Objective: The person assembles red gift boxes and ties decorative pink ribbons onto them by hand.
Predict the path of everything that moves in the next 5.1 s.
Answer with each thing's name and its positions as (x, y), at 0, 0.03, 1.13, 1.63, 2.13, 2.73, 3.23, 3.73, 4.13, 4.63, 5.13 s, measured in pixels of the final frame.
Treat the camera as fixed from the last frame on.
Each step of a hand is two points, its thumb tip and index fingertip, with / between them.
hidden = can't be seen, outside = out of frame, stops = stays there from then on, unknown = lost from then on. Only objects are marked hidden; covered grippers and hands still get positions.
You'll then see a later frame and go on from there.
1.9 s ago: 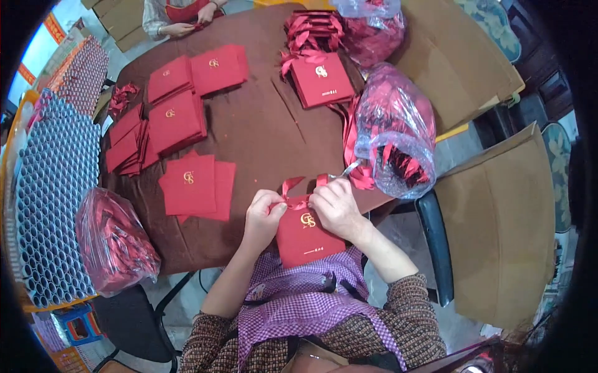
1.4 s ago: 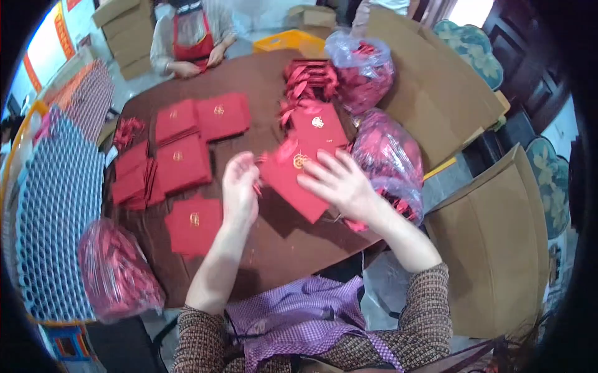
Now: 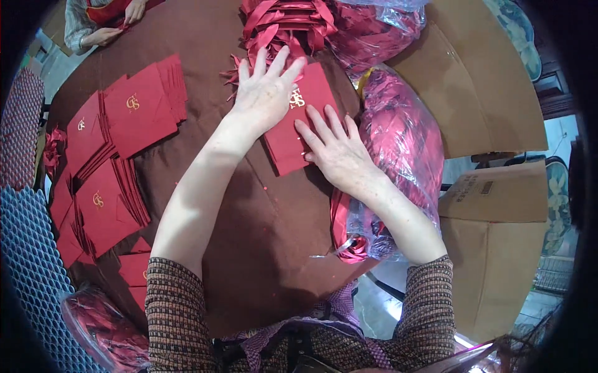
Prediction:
red gift bag with gold logo: (299, 119) (300, 120) (310, 110) (300, 105) stops
bunch of pink ribbons: (343, 224) (343, 224) (343, 224) (343, 224) (335, 202) (333, 216) (302, 264) (274, 285) (277, 312) (325, 301) (343, 310)
small metal snips: (332, 252) (332, 252) (332, 252) (323, 246) (329, 246) (367, 225) (359, 261) (349, 297) (391, 142) hidden hidden
left hand: (289, 85)/(298, 58) (291, 89)/(301, 61) (307, 125)/(289, 85) (131, 269)/(123, 256) (157, 242)/(146, 222) (146, 246)/(136, 228) (280, 256)/(305, 257) (232, 241)/(248, 249) (253, 256)/(271, 251) (335, 283)/(332, 291) (326, 297)/(330, 306)
right hand: (307, 158)/(300, 118) (307, 160)/(301, 120) (323, 170)/(314, 137) (332, 247)/(328, 237) (336, 245)/(333, 244) (384, 205)/(379, 198) (318, 282)/(312, 281) (381, 269)/(374, 266) (407, 139)/(399, 129) (336, 256)/(309, 262) (353, 198)/(336, 200)

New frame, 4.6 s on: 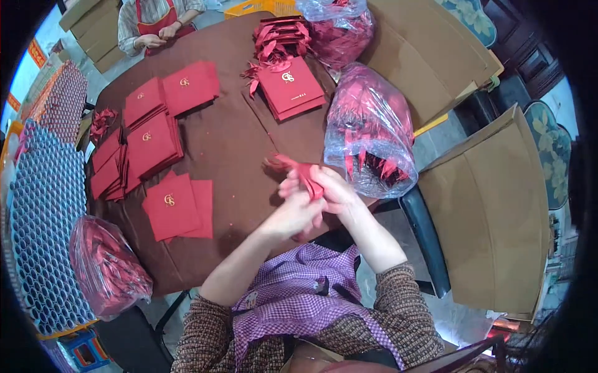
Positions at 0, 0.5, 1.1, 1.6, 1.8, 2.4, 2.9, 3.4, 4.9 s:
red gift bag with gold logo: (173, 207) (173, 207) (173, 207) (173, 207) (177, 208) (205, 209) (261, 217) stops
bunch of pink ribbons: (305, 179) (318, 183) (317, 71) (308, 137) (312, 143) (310, 147) stops
left hand: (321, 197)/(322, 210) (319, 224)/(324, 236) (181, 195)/(173, 184) (177, 196)/(167, 180) (175, 197)/(165, 179) (192, 195)/(193, 185) (249, 201)/(250, 190) (253, 198)/(252, 187) (260, 205)/(263, 191)
right hand: (316, 163)/(298, 176) (318, 115)/(309, 118) (307, 78)/(291, 69) (315, 163)/(294, 151) (309, 178)/(295, 170) (303, 187)/(297, 180) (286, 176)/(285, 172) (288, 178)/(287, 172) (268, 198)/(270, 197)

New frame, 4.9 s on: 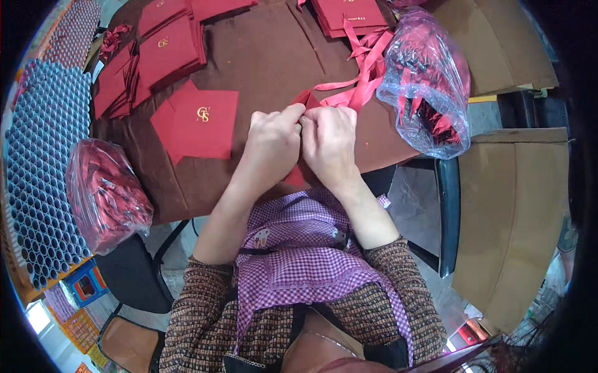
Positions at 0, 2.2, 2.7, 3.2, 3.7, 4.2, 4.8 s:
red gift bag with gold logo: (301, 145) (311, 159) (320, 162) (300, 161) (298, 156) (310, 159) (316, 151)
pink satin ribbon: (332, 88) (299, 121) (262, 117) (306, 130) (325, 123) (297, 117) (325, 110)
left hand: (295, 127)/(302, 110) (278, 146)/(275, 136) (289, 153)/(290, 144) (264, 143)/(269, 137) (271, 132)/(277, 124) (280, 137)/(284, 129) (280, 144)/(282, 141)
right hand: (306, 120)/(309, 118) (319, 121)/(317, 115) (271, 121)/(273, 117) (344, 106)/(334, 100) (393, 130)/(377, 131) (315, 126)/(310, 118) (352, 123)/(348, 114)

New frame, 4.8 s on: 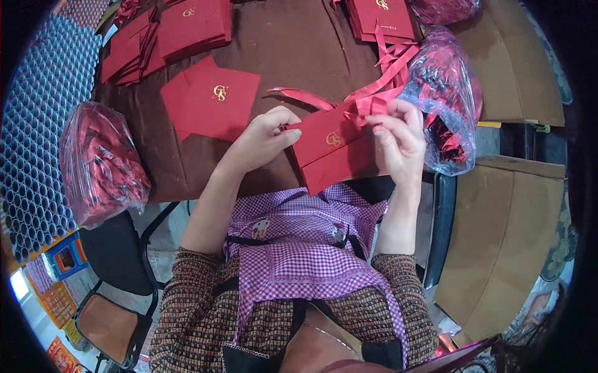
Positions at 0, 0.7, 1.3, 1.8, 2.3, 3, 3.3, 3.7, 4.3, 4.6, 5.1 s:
pink satin ribbon: (350, 109) (325, 101) (326, 97) (324, 99) (322, 99) (316, 103) stops
right hand: (374, 126)/(372, 117) (327, 144)/(328, 137) (318, 143)/(322, 142) (314, 142)/(318, 142) (315, 143)/(321, 142) (312, 136)/(316, 134) (311, 136)/(316, 135) (311, 139)/(316, 139) (315, 140)/(318, 137) (312, 140)/(315, 132) (317, 140)/(321, 137)

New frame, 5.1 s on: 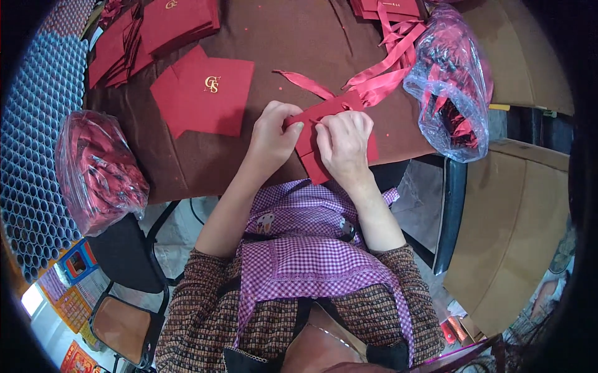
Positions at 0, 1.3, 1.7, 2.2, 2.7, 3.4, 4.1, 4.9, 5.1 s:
red gift bag with gold logo: (334, 136) (334, 135) (337, 131) (333, 138) (333, 145) (329, 145) (343, 163) (312, 120) (295, 132)
pink satin ribbon: (319, 90) (314, 89) (309, 85) (317, 103) (330, 160) (334, 154) (311, 78) (254, 79) (241, 95)
left hand: (298, 124)/(298, 112) (296, 124)/(296, 120) (296, 120)/(296, 116) (301, 129)/(302, 124) (310, 141)/(318, 135) (315, 127)/(317, 112) (317, 135)/(320, 124) (240, 100)/(243, 91) (248, 112)/(246, 110)
right hand: (320, 128)/(324, 125) (308, 128)/(313, 128) (307, 126)/(310, 124) (334, 119)/(330, 106) (329, 136)/(329, 132) (322, 124)/(319, 127) (306, 85)/(304, 87) (349, 153)/(341, 130) (331, 140)/(319, 125)

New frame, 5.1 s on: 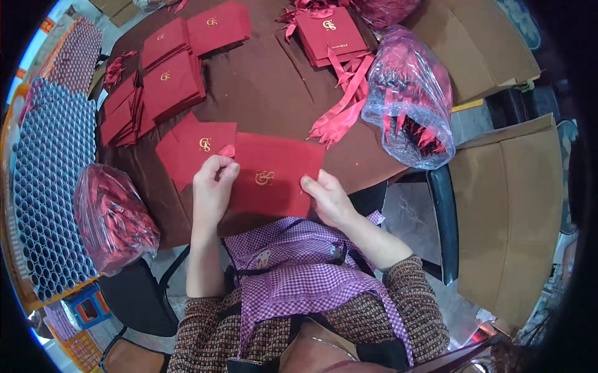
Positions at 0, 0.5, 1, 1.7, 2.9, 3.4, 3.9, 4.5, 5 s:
red gift bag with gold logo: (274, 176) (276, 172) (284, 176) (290, 178) (296, 179) (298, 186) (300, 190) (302, 195) (304, 187)
pink satin ribbon: (227, 152) (233, 149) (246, 142) (263, 137) (266, 139) (275, 140) (281, 144) (288, 142) (280, 138)
pink satin ribbon: hidden hidden (336, 120) (323, 126) (324, 127) (328, 129) (328, 128) (297, 167) (311, 158)
left hand: (234, 165)/(233, 164) (245, 161)/(241, 154) (266, 166)/(260, 153) (275, 166)/(272, 148) (282, 169)/(281, 151) (287, 173)/(289, 153) (290, 173)/(296, 162) (273, 156)/(275, 153) (271, 174)/(266, 162)
right hand: (304, 178)/(294, 168) (321, 127)/(313, 118) (301, 148)/(299, 143) (291, 155)/(294, 152) (301, 159)/(306, 160) (302, 165)/(308, 164) (307, 169)/(308, 162) (312, 163)/(309, 163) (323, 129)/(319, 124)

